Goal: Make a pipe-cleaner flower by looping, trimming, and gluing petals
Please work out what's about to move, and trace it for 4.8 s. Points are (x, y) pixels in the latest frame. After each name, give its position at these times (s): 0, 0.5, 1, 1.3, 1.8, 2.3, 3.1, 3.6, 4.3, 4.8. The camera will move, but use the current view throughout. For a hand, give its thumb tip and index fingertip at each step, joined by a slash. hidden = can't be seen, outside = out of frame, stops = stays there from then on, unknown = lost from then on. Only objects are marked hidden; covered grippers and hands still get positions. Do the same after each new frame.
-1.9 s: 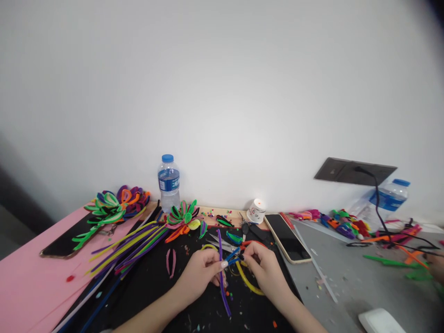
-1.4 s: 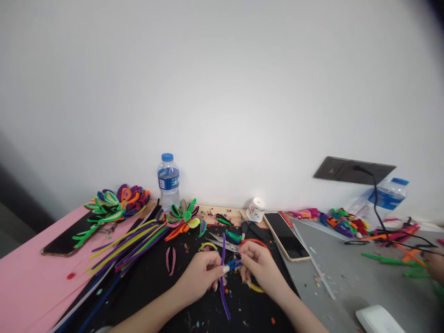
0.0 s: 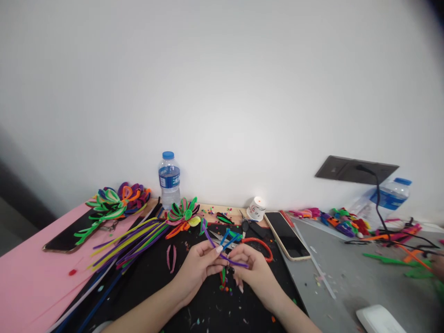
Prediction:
purple and blue pipe-cleaner petal: (223, 251) (229, 254) (234, 301) (237, 285) (231, 261) (231, 254) (234, 257) (232, 273) (234, 260) (231, 259)
left hand: (222, 247)/(223, 252) (227, 255)/(224, 263) (239, 304)/(229, 314) (238, 287)/(226, 295) (227, 257)/(222, 267) (224, 250)/(221, 260) (233, 267)/(228, 279) (233, 285)/(228, 302) (229, 263)/(233, 270) (226, 262)/(231, 258)
right hand: (232, 268)/(232, 259) (238, 251)/(242, 259) (237, 256)/(233, 260) (239, 256)/(243, 261) (248, 248)/(254, 258) (247, 244)/(245, 249) (234, 257)/(235, 263) (231, 267)/(235, 277) (240, 250)/(245, 258) (241, 251)/(244, 259)

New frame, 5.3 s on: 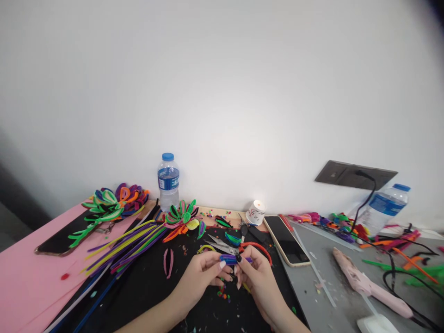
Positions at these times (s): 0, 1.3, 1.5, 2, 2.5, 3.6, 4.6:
left hand: (227, 261)/(230, 264) (219, 260)/(225, 256) (219, 260)/(224, 256) (221, 259)/(224, 262) (221, 259)/(224, 262) (225, 261)/(227, 255) (225, 261)/(228, 258)
right hand: (239, 256)/(244, 264) (232, 264)/(237, 274) (231, 265)/(237, 275) (234, 259)/(239, 268) (233, 260)/(238, 270) (238, 254)/(240, 264) (239, 253)/(239, 260)

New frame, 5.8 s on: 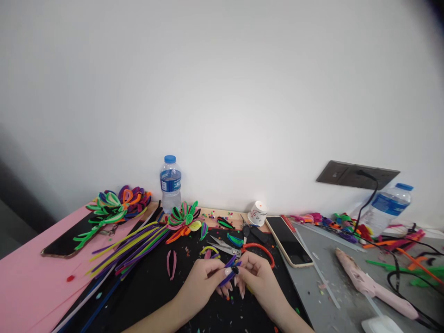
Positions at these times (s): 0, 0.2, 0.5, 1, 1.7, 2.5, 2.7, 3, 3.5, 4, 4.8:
purple and blue pipe-cleaner petal: (230, 270) (231, 273) (233, 275) (236, 270) (236, 274) (236, 290) (235, 303) (233, 285) (239, 285) (242, 291) (238, 284)
left hand: (231, 268)/(233, 284) (233, 271)/(233, 287) (235, 282)/(235, 296) (235, 278)/(234, 290) (235, 284)/(231, 297) (236, 295)/(238, 313) (238, 319)/(237, 329) (240, 304)/(234, 316) (241, 301)/(233, 326) (239, 308)/outside (237, 302)/(229, 330)
right hand: (233, 268)/(239, 272) (233, 270)/(240, 274) (232, 269)/(238, 273) (241, 257)/(244, 267) (242, 254)/(245, 267) (239, 273)/(240, 279) (236, 284)/(237, 284) (228, 299)/(237, 290) (232, 279)/(246, 295) (227, 292)/(243, 308) (232, 278)/(244, 298)

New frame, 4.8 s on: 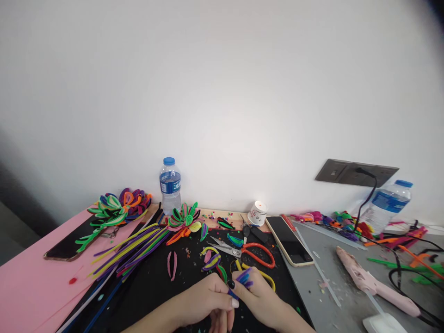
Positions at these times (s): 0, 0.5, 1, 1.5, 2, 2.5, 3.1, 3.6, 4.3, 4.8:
purple and blue pipe-cleaner petal: (238, 284) (237, 286) (236, 287) (236, 296) (232, 294) (230, 294) (230, 291) (232, 279) (234, 290) (233, 280)
left hand: (236, 301)/(229, 330) (235, 302)/(228, 331) (238, 299)/(238, 315) (241, 308)/(234, 327) (241, 292)/(237, 310) (240, 293)/(233, 310) (237, 278)/(234, 296) (225, 280)/(225, 295) (236, 289)/(231, 303) (226, 284)/(226, 298)
right hand: (232, 278)/(244, 298) (234, 274)/(240, 294) (235, 272)/(242, 296) (232, 276)/(245, 296) (234, 273)/(243, 295) (232, 280)/(243, 294) (233, 271)/(240, 292) (234, 270)/(242, 286) (238, 284)/(242, 303) (232, 268)/(241, 283)

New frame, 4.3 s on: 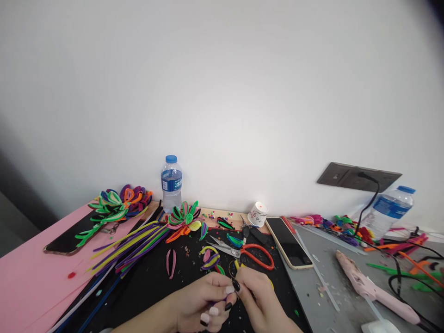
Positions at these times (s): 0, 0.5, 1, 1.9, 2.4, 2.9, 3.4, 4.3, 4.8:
purple and blue pipe-cleaner petal: (233, 290) (232, 280) (232, 294) (232, 280) (229, 272) (217, 258) (212, 247) (207, 252) (213, 255)
left hand: (235, 289)/(230, 303) (225, 283)/(224, 298) (236, 281)/(232, 298) (231, 275)/(228, 295) (231, 265)/(236, 280) (223, 252)/(223, 259) (212, 244)/(216, 254) (214, 248)/(214, 265) (218, 247)/(220, 257)
right hand: (237, 284)/(241, 303) (231, 268)/(239, 284) (240, 279)/(243, 296) (234, 268)/(240, 284) (247, 257)/(244, 268) (257, 277)/(252, 262) (244, 272)/(250, 259) (243, 275)/(247, 273) (250, 261)/(254, 266)

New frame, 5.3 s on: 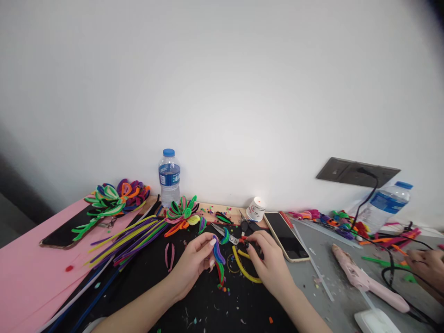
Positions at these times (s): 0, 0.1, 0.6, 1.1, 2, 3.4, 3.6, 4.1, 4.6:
purple and blue pipe-cleaner petal: (217, 251) (225, 255) (229, 263) (226, 263) (222, 232) (213, 227) stops
black pipe cleaner: hidden hidden hidden hidden hidden hidden (130, 234) (208, 289) (211, 274)
left hand: (215, 241)/(219, 242) (221, 248)/(224, 249) (226, 259)/(214, 279) (221, 258)/(206, 274) (227, 296)/(213, 301) (144, 222)/(139, 225) (151, 213)/(143, 219) (226, 266)/(220, 273) (226, 252)/(222, 261)
right hand: (250, 246)/(247, 246) (244, 250)/(244, 266) (238, 261)/(245, 276) (236, 265)/(241, 279) (230, 243)/(225, 247) (236, 252)/(232, 262) (236, 252)/(232, 261) (230, 259)/(229, 265) (254, 236)/(250, 237)

